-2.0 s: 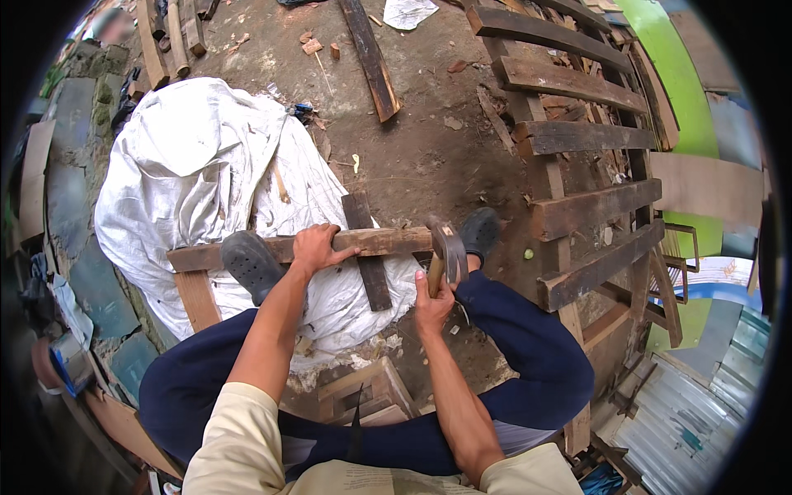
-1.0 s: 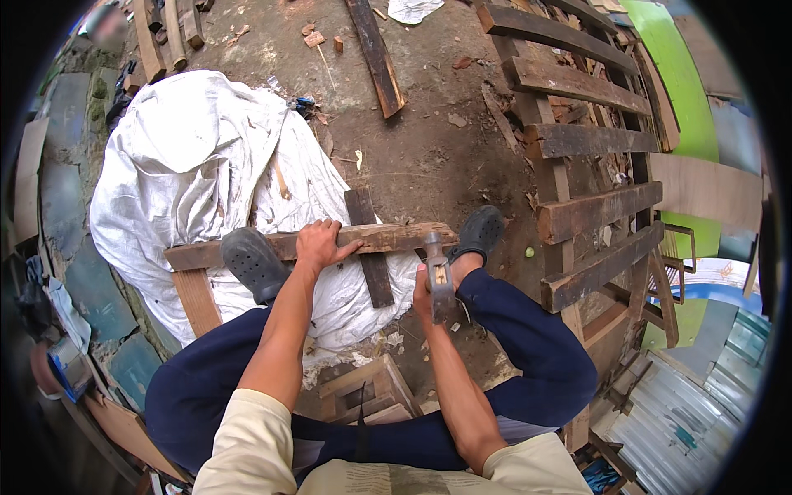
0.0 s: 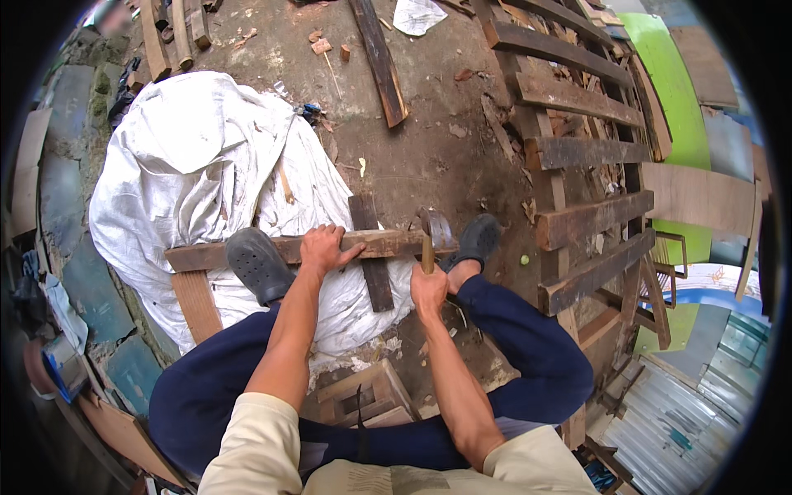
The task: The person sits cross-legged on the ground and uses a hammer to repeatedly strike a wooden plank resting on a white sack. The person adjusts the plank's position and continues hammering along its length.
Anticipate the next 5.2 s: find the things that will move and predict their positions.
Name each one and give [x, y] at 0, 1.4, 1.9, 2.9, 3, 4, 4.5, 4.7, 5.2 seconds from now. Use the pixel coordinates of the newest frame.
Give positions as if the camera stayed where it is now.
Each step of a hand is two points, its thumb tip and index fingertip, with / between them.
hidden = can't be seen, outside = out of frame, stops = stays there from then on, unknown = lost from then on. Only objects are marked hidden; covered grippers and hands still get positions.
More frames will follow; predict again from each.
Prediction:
claw hammer with wooden handle: [428, 251] [425, 243] [413, 241] [449, 259] [434, 247] [428, 235] [444, 249] [423, 230] [455, 202]
right hand: [419, 259]/[419, 266] [420, 258]/[429, 260] [424, 254]/[431, 253] [442, 256]/[446, 249] [443, 263]/[447, 259] [419, 250]/[424, 250] [414, 250]/[420, 250] [418, 249]/[425, 255] [436, 227]/[439, 236]

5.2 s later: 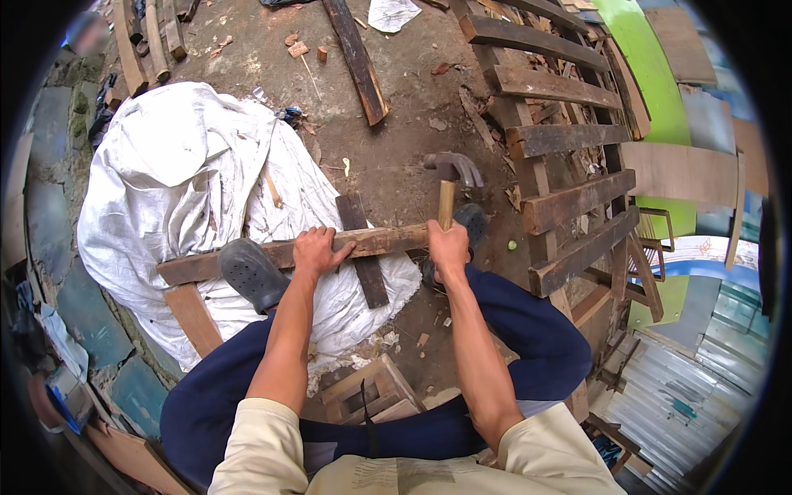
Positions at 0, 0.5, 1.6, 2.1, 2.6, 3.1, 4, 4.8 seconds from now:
claw hammer with wooden handle: [447, 198] [479, 217] [500, 263] [497, 251] [450, 247] [485, 239] [452, 232] [428, 249]
long brown wooden plank: [303, 250] [316, 247] [313, 226] [305, 225] [299, 241] [299, 240] [302, 238] [303, 235]
left hand: [353, 245]/[331, 237] [354, 258]/[340, 228] [340, 242]/[321, 208] [335, 236]/[322, 210] [331, 246]/[333, 221] [331, 245]/[335, 222] [334, 247]/[333, 223] [338, 243]/[336, 221]
right hand: [429, 223]/[432, 232] [466, 242]/[471, 257] [493, 286]/[490, 299] [495, 277]/[494, 282] [443, 279]/[451, 277] [454, 263]/[458, 256] [438, 253]/[447, 262] [420, 264]/[425, 273]

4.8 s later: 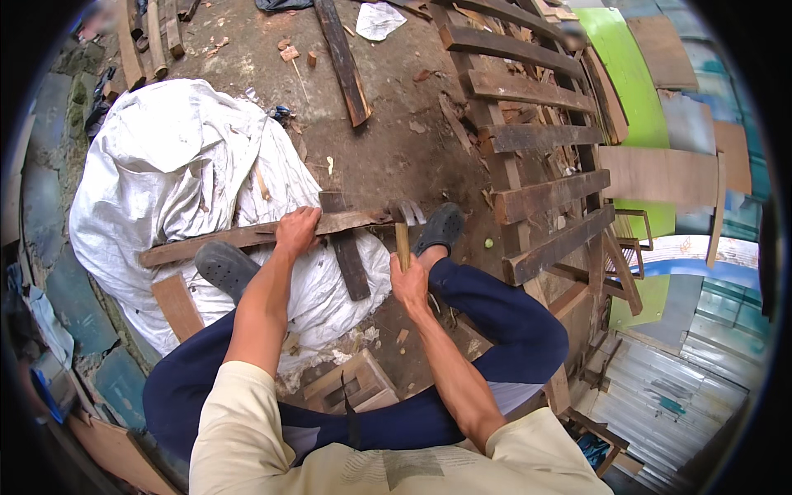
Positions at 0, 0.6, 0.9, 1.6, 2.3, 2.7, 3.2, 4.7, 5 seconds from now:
claw hammer with wooden handle: [402, 240] [443, 220] [421, 237] [372, 274] [364, 273] [334, 259] [383, 250] [444, 253] [416, 231]
left hand: [316, 239]/[315, 216] [314, 239]/[314, 213] [316, 243]/[317, 216] [315, 241]/[313, 215] [314, 238]/[313, 214] [311, 222]/[309, 212] [316, 237]/[315, 213] stops
right hand: [394, 254]/[400, 264] [421, 237]/[422, 244] [408, 254]/[408, 263] [374, 278]/[387, 283] [382, 274]/[387, 274] [353, 265]/[359, 263] [388, 270]/[394, 273] [410, 239]/[408, 249] [399, 241]/[401, 252]

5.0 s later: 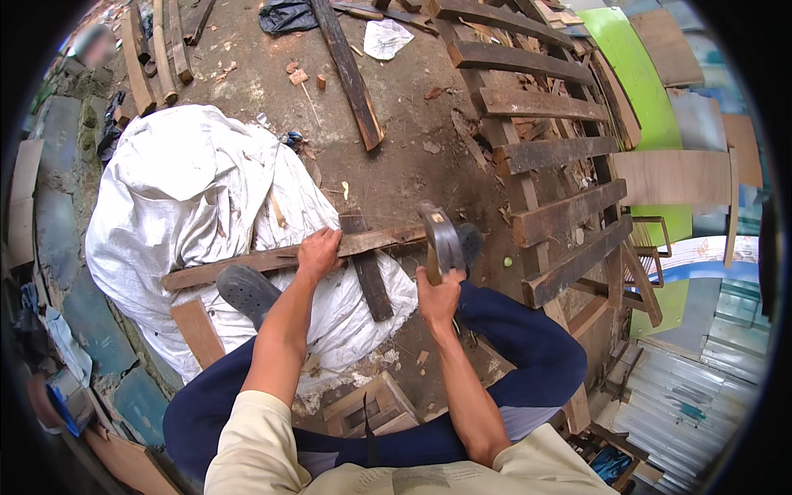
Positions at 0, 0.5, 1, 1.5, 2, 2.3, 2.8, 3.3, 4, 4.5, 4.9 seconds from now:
claw hammer with wooden handle: [437, 254] [451, 251] [455, 288] [447, 307] [420, 273] [468, 281] [468, 284] [467, 292] [419, 364] [441, 349] [428, 357]
long brown wooden plank: [303, 254] [303, 251] [300, 251] [304, 250] [308, 250] [302, 252] [305, 250] [303, 245] [299, 241] [312, 231] [314, 223]
left hand: [339, 263]/[336, 238] [340, 259]/[338, 232] [337, 258]/[336, 231] [340, 257]/[338, 230] [343, 258]/[343, 232] [337, 258]/[336, 232] [340, 259]/[338, 231] [348, 256]/[339, 215] [272, 270]/[252, 241] [264, 252]/[249, 234] [276, 245]/[267, 226]
right hand: [420, 264]/[422, 275] [430, 262]/[430, 272] [423, 269]/[420, 275] [422, 271]/[422, 281] [416, 281]/[419, 289] [436, 266]/[438, 266] [439, 259]/[434, 273] [464, 322]/[475, 326] [442, 377]/[445, 371] [457, 364]/[459, 358] [448, 370]/[448, 364]

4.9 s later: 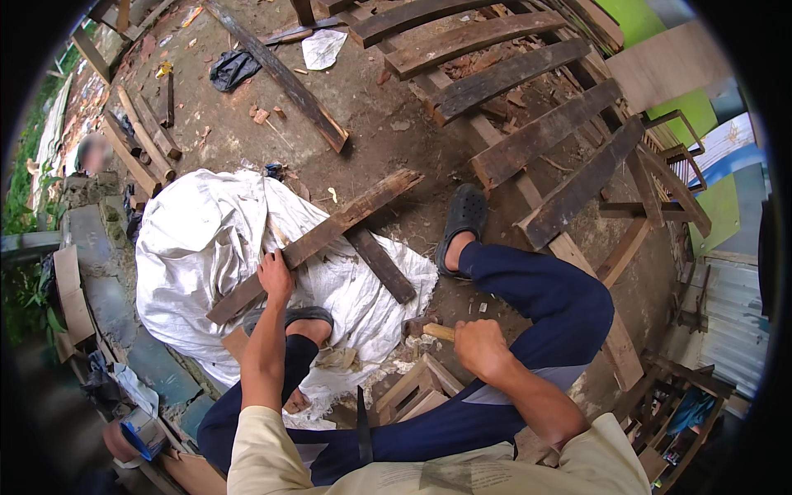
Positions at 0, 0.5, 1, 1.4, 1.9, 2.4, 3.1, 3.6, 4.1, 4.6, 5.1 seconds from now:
claw hammer with wooden handle: [439, 332] [442, 323] [443, 326] [442, 324] [445, 320] [443, 320] [438, 320] [439, 323] [449, 313] stops
long brown wooden plank: [318, 236] [302, 234] [294, 229] [313, 258] stops
short dark wooden block: [372, 254] [372, 254] [372, 254] [370, 254] [352, 240] [307, 233] [355, 247] [370, 241] [379, 231] [373, 239] [380, 238]
left hand: [292, 266]/[279, 253] [286, 260]/[272, 247] [282, 240]/[268, 239] [369, 231]/[330, 236] [363, 229]/[326, 209] [329, 223]/[302, 210] [371, 254]/[346, 228] [366, 205]/[342, 216] [359, 205]/[338, 227] [347, 209]/[338, 219] [375, 207]/[353, 226]
right hand: [462, 341]/[463, 335] [458, 334]/[467, 327] [456, 337]/[467, 329] [454, 339]/[468, 326] [458, 339]/[473, 326] [455, 338]/[470, 324] [452, 338]/[464, 326] [453, 338]/[464, 329] [461, 332]/[475, 318] [457, 335]/[466, 323] [465, 332]/[468, 324]

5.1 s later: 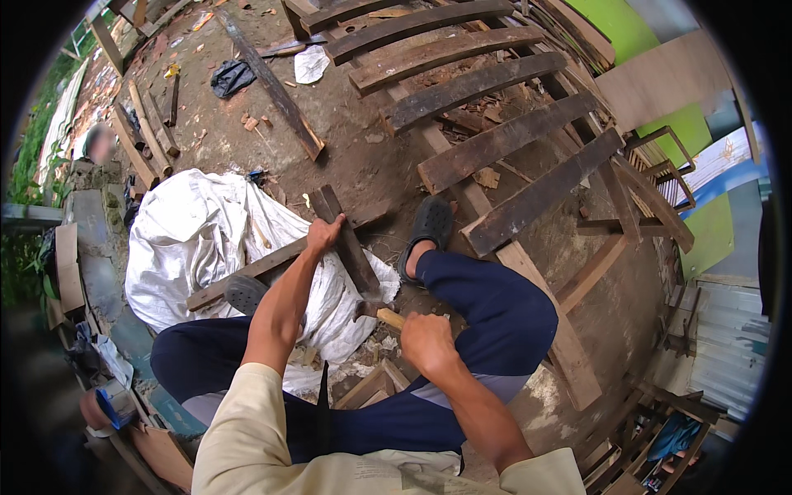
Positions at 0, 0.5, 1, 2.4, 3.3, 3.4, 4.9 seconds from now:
claw hammer with wooden handle: [392, 319] [394, 320] [389, 244] [373, 220] [362, 227] [361, 228] [375, 239]
short dark wooden block: [345, 243] [343, 219] [349, 221] [342, 222] [344, 225] stops
left hand: [344, 214]/[325, 231] [333, 193]/[322, 209] [340, 211]/[318, 203] [339, 213]/[314, 205] [333, 215]/[325, 215] [331, 216]/[323, 216] [317, 254]/[308, 243]
right hand: [410, 334]/[414, 327] [406, 336]/[417, 328] [392, 259]/[420, 248] [384, 226]/[387, 215] [360, 229]/[389, 216] [360, 230]/[388, 217] [368, 244]/[402, 234]

